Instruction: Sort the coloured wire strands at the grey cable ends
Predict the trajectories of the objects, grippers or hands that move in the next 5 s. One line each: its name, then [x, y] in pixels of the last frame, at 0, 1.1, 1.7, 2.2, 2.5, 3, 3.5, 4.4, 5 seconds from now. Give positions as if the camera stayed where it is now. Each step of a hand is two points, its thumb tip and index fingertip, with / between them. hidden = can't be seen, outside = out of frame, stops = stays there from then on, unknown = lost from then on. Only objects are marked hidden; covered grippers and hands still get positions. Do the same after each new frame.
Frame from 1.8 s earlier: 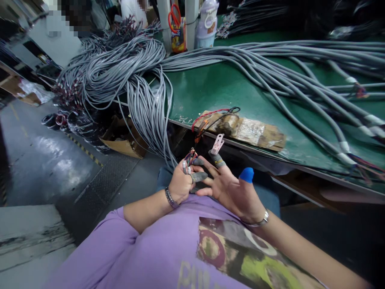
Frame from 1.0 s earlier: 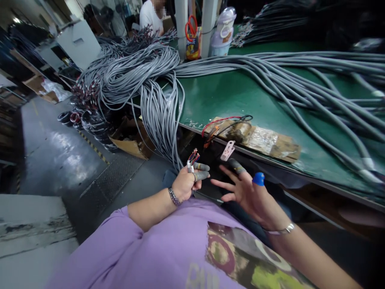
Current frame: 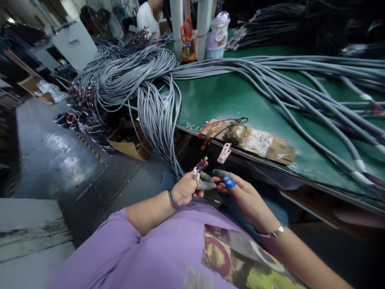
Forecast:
grey cable with coloured wire strands: [198, 171] [206, 177] [207, 181] [205, 175] [199, 172] stops
left hand: [217, 184]/[211, 182] [216, 185]/[210, 186] [217, 188]/[207, 186] [216, 184]/[211, 186] [212, 180]/[206, 180] stops
right hand: [223, 177]/[214, 172] [231, 167]/[230, 169] [209, 181]/[215, 184] [216, 174]/[223, 185] [215, 178]/[217, 183] [230, 168]/[226, 175] [209, 173]/[212, 177] [210, 174]/[212, 175] [218, 167]/[219, 172]

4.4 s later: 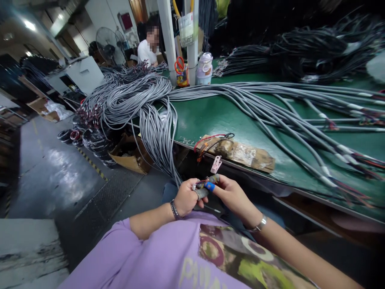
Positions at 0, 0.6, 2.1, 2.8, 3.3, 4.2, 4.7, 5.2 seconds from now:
right hand: [205, 184]/[208, 185] [212, 178]/[215, 182] [206, 186]/[209, 189] [208, 181]/[208, 184] [204, 186]/[208, 188] [202, 182]/[204, 186] [215, 175]/[215, 177] [206, 181]/[205, 178]

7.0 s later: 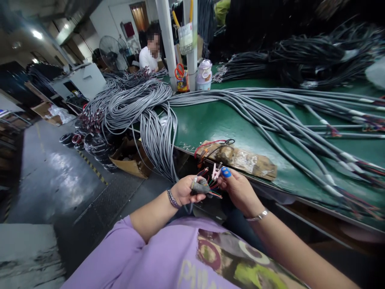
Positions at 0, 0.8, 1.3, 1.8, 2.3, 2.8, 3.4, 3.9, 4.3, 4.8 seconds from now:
grey cable with coloured wire strands: [200, 180] [203, 180] [203, 183] [204, 182] [201, 183] [202, 179] [202, 185] [203, 189] [201, 186] [199, 179]
left hand: [207, 188]/[205, 189] [211, 189]/[208, 189] [216, 189]/[210, 190] [217, 187]/[212, 190] [213, 188]/[206, 190] [213, 184]/[207, 187] [214, 191]/[208, 193] [214, 193]/[209, 197] [211, 188]/[207, 193] [210, 181]/[205, 186]
right hand: [221, 168]/[218, 177] [229, 162]/[212, 172] [225, 164]/[211, 174] [223, 162]/[212, 173] [220, 165]/[214, 171] [223, 165]/[217, 170] [218, 182]/[212, 187] [211, 190]/[216, 194] [211, 186]/[215, 192] [220, 164]/[211, 172]

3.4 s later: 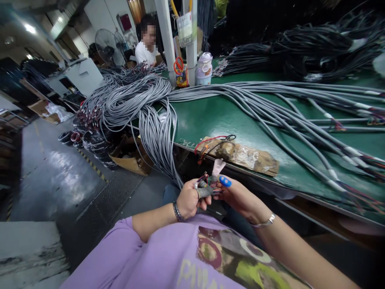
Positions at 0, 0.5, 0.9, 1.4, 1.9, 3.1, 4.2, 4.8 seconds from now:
left hand: [215, 188]/[209, 190] [215, 190]/[210, 194] [211, 185]/[207, 190] [211, 178]/[206, 183] [215, 181]/[208, 185] [213, 181]/[210, 183] [209, 176]/[206, 181] [212, 177]/[209, 182]
right hand: [219, 179]/[212, 183] [212, 187]/[216, 191] [212, 183]/[216, 189] [221, 160]/[211, 169] [223, 159]/[213, 167] stops

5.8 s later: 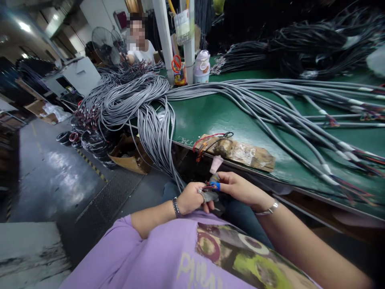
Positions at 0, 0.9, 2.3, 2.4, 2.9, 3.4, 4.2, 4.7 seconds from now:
grey cable with coloured wire strands: [206, 189] [198, 180] [200, 176] [202, 174] [205, 174] [203, 178] [205, 176] [200, 177]
left hand: [218, 197]/[213, 198] [209, 182]/[207, 186] [211, 179]/[213, 185] [213, 177]/[214, 183] [218, 178]/[217, 183] [215, 181]/[214, 187] [217, 177]/[216, 184] [211, 179]/[210, 186]
right hand: [208, 187]/[214, 190] [205, 178]/[208, 181] [217, 164]/[211, 172] [217, 162]/[214, 172] [221, 156]/[208, 170] [220, 158]/[213, 164] [222, 154]/[212, 164] [219, 158]/[213, 162]

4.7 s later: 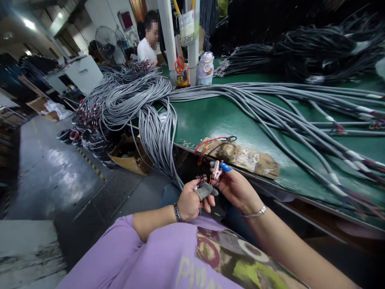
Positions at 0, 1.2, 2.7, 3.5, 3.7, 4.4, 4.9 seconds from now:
right hand: [221, 163]/[216, 166] [230, 162]/[216, 168] [233, 168]/[219, 177] [227, 160]/[216, 171] [226, 160]/[216, 168] [222, 160]/[214, 167] [228, 160]/[214, 167]

